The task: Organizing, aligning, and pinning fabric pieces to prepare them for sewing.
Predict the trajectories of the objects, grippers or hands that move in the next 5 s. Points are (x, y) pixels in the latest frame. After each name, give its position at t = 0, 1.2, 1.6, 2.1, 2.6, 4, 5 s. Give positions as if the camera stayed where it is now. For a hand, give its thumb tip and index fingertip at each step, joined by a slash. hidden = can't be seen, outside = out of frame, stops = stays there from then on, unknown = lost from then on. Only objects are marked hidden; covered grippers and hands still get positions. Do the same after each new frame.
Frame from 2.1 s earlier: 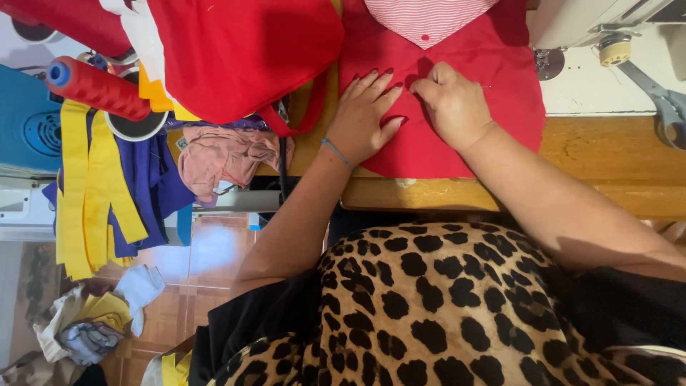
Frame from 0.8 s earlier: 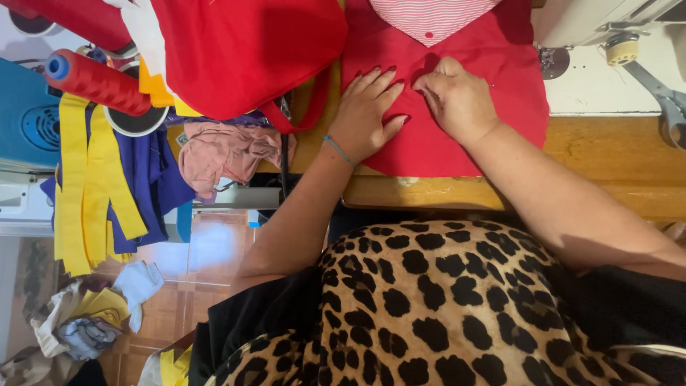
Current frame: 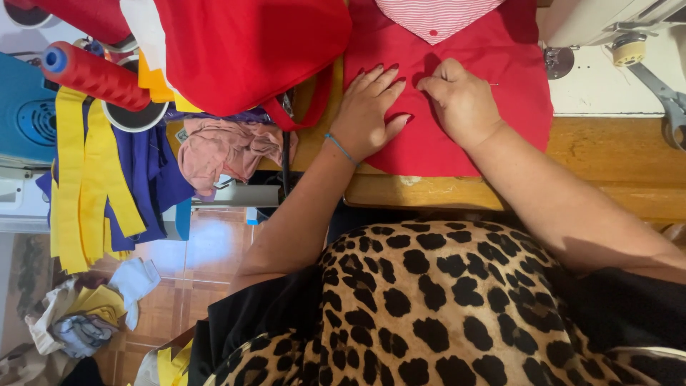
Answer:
left hand: (409, 117)/(404, 81) (408, 117)/(404, 82) (407, 117)/(404, 82) (406, 118)/(403, 81) (392, 160)/(392, 152) (382, 184)/(385, 172) (368, 181)/(369, 172)
right hand: (428, 93)/(420, 82) (427, 92)/(422, 79) (425, 87)/(420, 82) (424, 88)/(418, 84) (427, 88)/(423, 88) (429, 99)/(424, 100) (428, 101)/(424, 102)

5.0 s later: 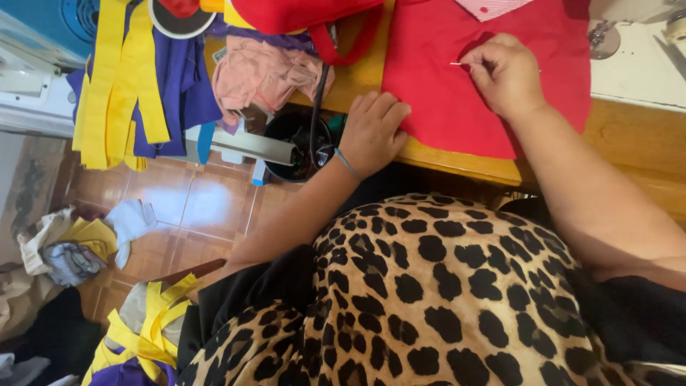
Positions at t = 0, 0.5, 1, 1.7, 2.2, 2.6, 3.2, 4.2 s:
red fabric bag with striped flap: (485, 47) (481, 45) (473, 66) (472, 89) stops
straight sewing pin: (458, 64) (464, 65) (457, 90) (448, 118) (446, 121) (448, 120) (445, 123) (449, 128)
left hand: (400, 127)/(403, 115) (397, 128)/(389, 123) (418, 127)/(418, 128) (413, 151)/(406, 136) (438, 130)/(423, 126) (443, 129)/(435, 125) (434, 125)/(430, 126) (437, 123)/(429, 126)
right hand: (469, 63)/(466, 63) (472, 67)/(462, 65) (462, 96)/(459, 91) (461, 122)/(456, 116) (459, 124)/(454, 118) (459, 125)/(455, 118) (457, 129)/(454, 122) (454, 131)/(452, 124)

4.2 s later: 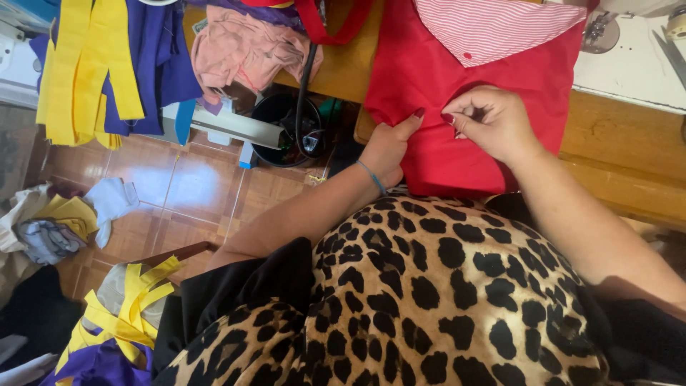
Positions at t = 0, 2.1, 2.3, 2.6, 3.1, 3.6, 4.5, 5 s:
red fabric bag with striped flap: (468, 79) (470, 91) (471, 88) (472, 93) (474, 43) (476, 34) (480, 21) (489, 21)
straight sewing pin: (442, 115) (451, 33) stops
left hand: (430, 109)/(422, 112) (401, 169)/(410, 169) (386, 180)/(386, 184) (391, 110)/(410, 81) (409, 64)/(418, 26) (408, 59)/(417, 20) (379, 134)/(391, 98) (368, 110)/(389, 79)

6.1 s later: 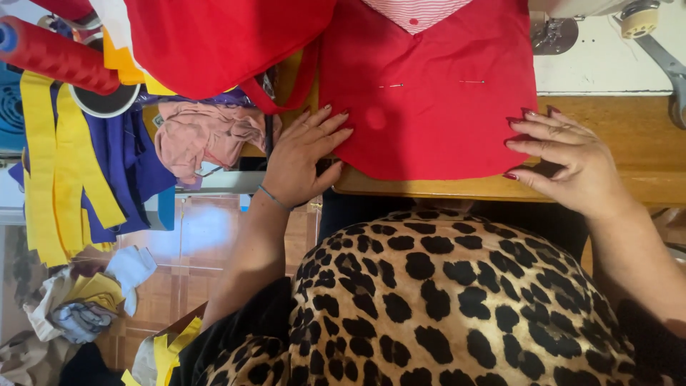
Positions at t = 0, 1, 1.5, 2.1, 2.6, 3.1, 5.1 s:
red fabric bag with striped flap: (426, 60) (426, 60) (426, 60) (437, 74) (422, 86) (409, 92) outside
straight sewing pin: (391, 86) (391, 86) (391, 86) (391, 86) (391, 86) (391, 86) (501, 311)
left hand: (340, 159)/(351, 131) (347, 161)/(354, 131) (344, 158)/(355, 131) (403, 190)/(395, 134) (422, 164)/(439, 144) (424, 194)/(440, 170) (361, 318)/(378, 268)
right hand: (511, 180)/(513, 148) (519, 174)/(517, 147) (524, 169)/(522, 157) (509, 156)/(512, 154) (505, 130)/(513, 81) (508, 113)/(508, 108) unknown

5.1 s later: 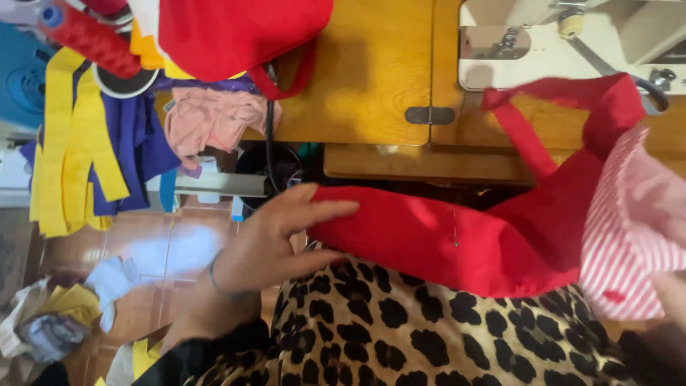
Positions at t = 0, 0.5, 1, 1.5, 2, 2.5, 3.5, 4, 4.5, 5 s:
red fabric bag with striped flap: (509, 247) (528, 249) (510, 48) (463, 116) (456, 120) (460, 119) (458, 120) (450, 121) stops
straight sewing pin: (456, 228) (492, 220) (487, 36) (418, 132) stops
left hand: (341, 251)/(356, 200) (348, 243)/(376, 204) (347, 40)/(355, 42) (352, 141)/(362, 128) (367, 160)/(365, 119) (365, 101)/(366, 77) (367, 99)/(366, 68) (338, 84)/(331, 56) (392, 167)/(397, 125) (391, 167)/(394, 118)

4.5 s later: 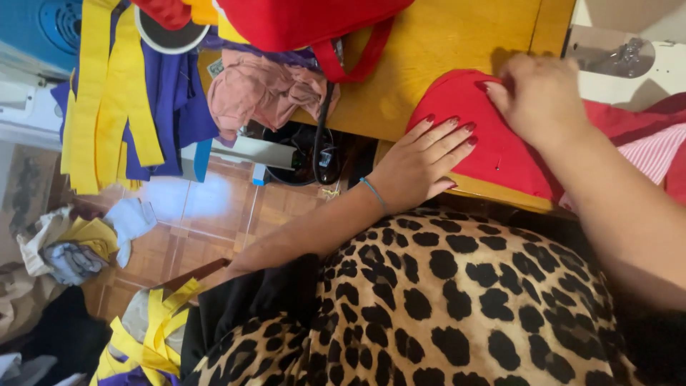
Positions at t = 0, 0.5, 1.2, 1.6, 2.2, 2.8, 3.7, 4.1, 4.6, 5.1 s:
red fabric bag with striped flap: (525, 148) (529, 144) (533, 146) (535, 141) (539, 142) (539, 134) (554, 125) (560, 114) (566, 99) (563, 88)
left hand: (454, 187)/(475, 143) (453, 187)/(473, 135) (479, 112)/(494, 93) (483, 137)/(502, 98) (490, 147)/(504, 93) (493, 142)/(502, 83) (476, 171)/(498, 141) (493, 138)/(491, 137) (497, 126)/(481, 134) (497, 119)/(483, 123)
right hand: (484, 88)/(507, 87) (478, 72)/(498, 76) (470, 71)/(490, 68) (535, 87)/(568, 90) (553, 126)/(574, 101) (563, 124)/(606, 111) (507, 163)/(505, 154) (523, 138)/(525, 140) (527, 123)/(532, 125) (528, 106)/(536, 110)

